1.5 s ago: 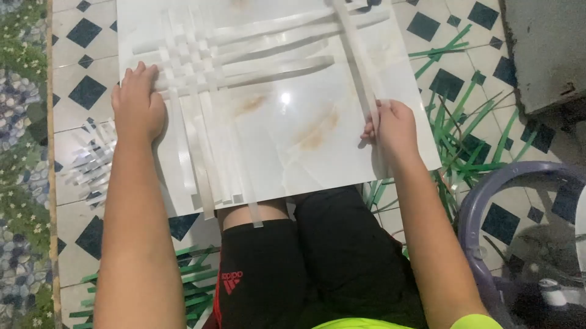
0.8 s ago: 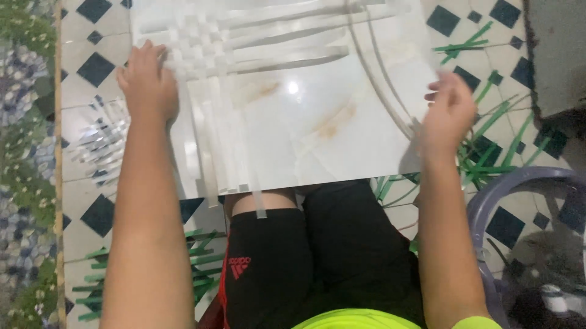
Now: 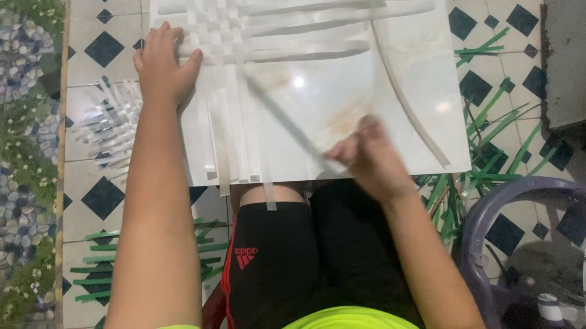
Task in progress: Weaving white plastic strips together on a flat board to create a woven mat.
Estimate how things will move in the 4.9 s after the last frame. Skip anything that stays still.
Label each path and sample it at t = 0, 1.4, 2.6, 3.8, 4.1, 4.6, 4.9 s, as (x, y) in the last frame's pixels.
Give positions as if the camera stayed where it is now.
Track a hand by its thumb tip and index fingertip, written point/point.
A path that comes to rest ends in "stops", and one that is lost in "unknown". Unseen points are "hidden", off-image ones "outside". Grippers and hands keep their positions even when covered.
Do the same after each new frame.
long white plastic strip: (298, 123) (369, 135) (349, 190) (322, 205) (331, 205) (339, 208) (383, 183)
left hand: (197, 54)/(184, 34) (235, 123)/(229, 93) (263, 146)/(244, 101) (257, 86)/(241, 50) stops
right hand: (368, 132)/(356, 130) (380, 180)/(377, 178) (363, 196)/(354, 181) (305, 159)/(302, 141) (295, 138)/(295, 130) (308, 154)/(303, 139) (310, 109)/(298, 84)

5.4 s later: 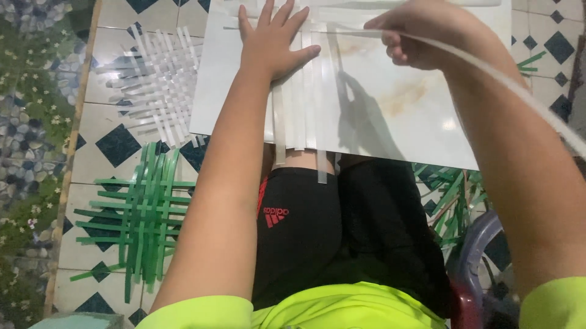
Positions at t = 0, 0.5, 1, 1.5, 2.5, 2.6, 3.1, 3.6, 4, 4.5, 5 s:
long white plastic strip: (476, 62) (385, 148) (359, 147) (359, 143) (358, 144) (358, 145) (356, 141) (344, 142) (364, 139) (321, 117) (325, 110)
right hand: (376, 25)/(361, 30) (352, 85)/(342, 68) (334, 61)/(341, 65) (330, 22)/(324, 18) (338, 34)/(349, 40) (341, 31)/(348, 34) (332, 55)/(326, 13) (326, 56)/(324, 7) (338, 30)/(343, 9) outside outside

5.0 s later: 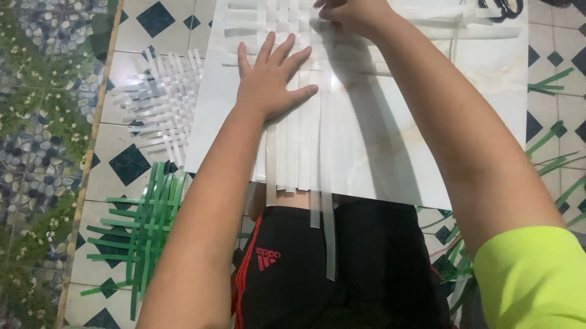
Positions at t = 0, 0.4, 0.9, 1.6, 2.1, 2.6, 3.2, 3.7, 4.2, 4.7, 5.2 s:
long white plastic strip: (327, 142) (331, 143) (330, 147) (372, 166) (398, 171) (397, 166) (386, 150) (379, 141) (416, 177) (399, 181) (385, 174)
partly woven white strip mat: (293, 41) (293, 41) (293, 41) (293, 41) (293, 41) (293, 41) (294, 57) (301, 67) (305, 64) (308, 61) (313, 62)
left hand: (316, 88)/(310, 51) (316, 88)/(309, 51) (316, 87)/(309, 51) (316, 87)/(310, 51) (316, 87)/(309, 51) (310, 80)/(309, 52) (315, 85)/(311, 58) (322, 39)/(326, 44) unknown
right hand: (324, 13)/(316, 11) (343, 13)/(342, 18) (326, 32)/(341, 22) (328, 57)/(330, 48) (328, 68)/(328, 51) (341, 60)/(338, 44) (345, 86)/(358, 69) (374, 134)/(374, 121) (379, 117)/(375, 103) (374, 126)/(374, 105) (370, 120)/(363, 93)

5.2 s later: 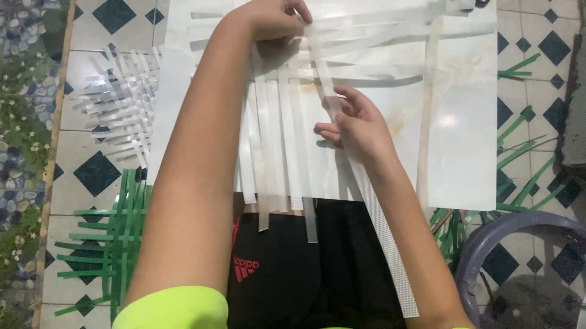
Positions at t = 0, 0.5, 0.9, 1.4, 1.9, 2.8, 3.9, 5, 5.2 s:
long white plastic strip: (361, 174) (360, 172) (360, 177) (358, 177) (368, 182) (354, 171) (334, 169) (314, 143) (317, 143)
left hand: (297, 28)/(309, 25) (296, 19)/(312, 14) (281, 22)/(308, 25) (277, 25)/(308, 25) (283, 25)/(308, 25) (293, 23)/(309, 24) (277, 20)/(302, 21) (285, 17)/(298, 15) (287, 24)/(300, 16)
right hand: (342, 120)/(334, 92) (339, 121)/(335, 96) (343, 126)/(335, 101) (351, 128)/(334, 104) (361, 130)/(344, 105) (329, 65)/(317, 45) (309, 80)/(314, 33) (321, 6)/(324, 6) (320, 5)/(326, 6)

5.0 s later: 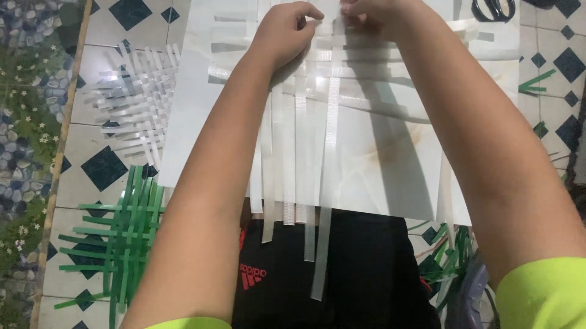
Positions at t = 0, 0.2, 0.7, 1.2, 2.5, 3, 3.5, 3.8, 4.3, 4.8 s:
long white plastic strip: (330, 151) (332, 151) (318, 151) (332, 151) (323, 146) (311, 152) (312, 144) (311, 146) (313, 144) (317, 143)
partly woven white strip mat: (295, 69) (295, 69) (296, 66) (296, 66) (300, 64) (298, 61) (300, 59) stops
left hand: (309, 24)/(322, 22) (311, 31)/(324, 23) (308, 35)/(324, 25) (303, 30)/(318, 21) (313, 29)/(324, 19) (329, 17)/(330, 16) (325, 17)/(324, 22) (323, 21)/(329, 17) (326, 18)/(323, 17) (329, 8)/(326, 15)
right hand: (344, 14)/(347, 14) (343, 13)/(350, 14) (345, 10)/(346, 17) (349, 5)/(352, 10) (341, 26)/(343, 7) (346, 31)/(349, 11) (341, 26)/outside (339, 26)/outside (342, 28)/outside (342, 28)/outside

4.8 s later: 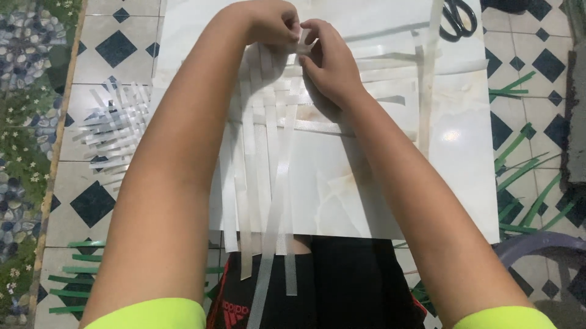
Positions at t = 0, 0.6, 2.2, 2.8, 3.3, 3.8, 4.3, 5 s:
long white plastic strip: (282, 174) (299, 172) (309, 157) (320, 204) (320, 204) (320, 204) (308, 180) (294, 154)
partly woven white strip mat: (271, 87) (268, 83) (271, 84) (262, 104) (263, 102) (264, 106) (264, 100) (256, 93)
left hand: (291, 40)/(289, 46) (281, 29)/(293, 28) (246, 44)/(249, 48) (233, 118)/(236, 87) (237, 114)/(241, 87) (238, 122)/(241, 89) stops
right hand: (305, 58)/(301, 28) (302, 53)/(305, 45) (312, 54)/(309, 55) (330, 138)/(317, 126) (343, 127)/(332, 117) (345, 130)/(342, 129) (309, 159)/(314, 130) (301, 150)/(303, 122)

